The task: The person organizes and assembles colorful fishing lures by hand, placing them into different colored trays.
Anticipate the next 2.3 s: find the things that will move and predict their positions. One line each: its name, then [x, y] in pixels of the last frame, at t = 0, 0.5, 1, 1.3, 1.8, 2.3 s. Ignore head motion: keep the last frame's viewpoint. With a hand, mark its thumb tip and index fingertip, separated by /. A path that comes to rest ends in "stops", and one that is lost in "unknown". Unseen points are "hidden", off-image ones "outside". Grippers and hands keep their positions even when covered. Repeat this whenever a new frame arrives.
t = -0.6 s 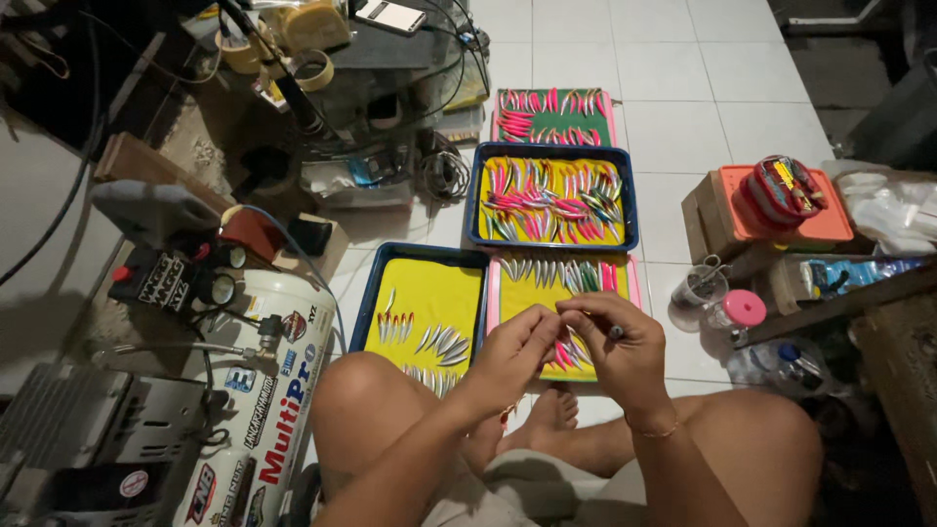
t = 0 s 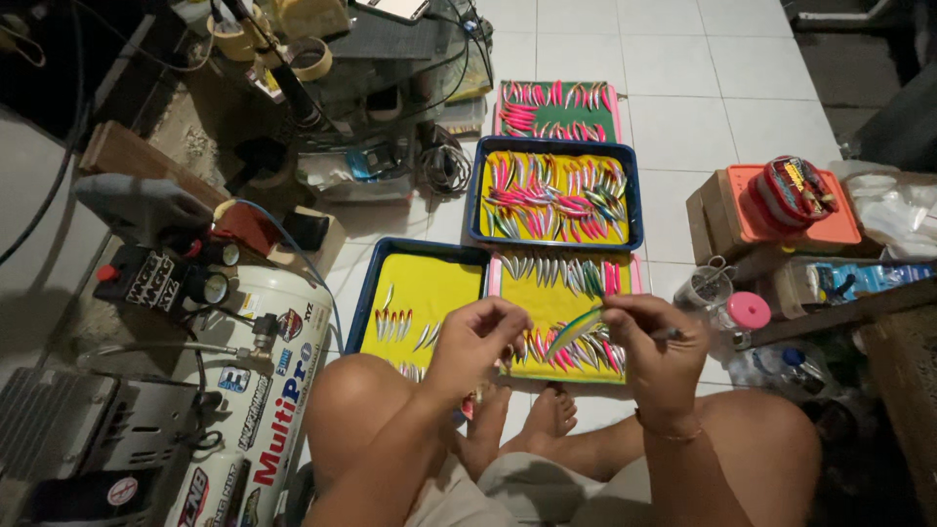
green and silver fishing lure: [575, 328] [551, 316] [550, 313] [548, 313] [546, 310] [548, 319]
small dark hand tool: [663, 334] [609, 330] hidden hidden hidden hidden
left hand: [523, 308]/[522, 327] [545, 319]/[557, 329] [548, 322]/[556, 313] [550, 323]/[557, 313] [535, 316]/[536, 312] [535, 320]/[537, 320]
right hand: [607, 306]/[613, 298] [569, 324]/[585, 292] [578, 322]/[570, 299] [573, 322]/[569, 298] [574, 318]/[562, 302] [572, 330]/[566, 304]

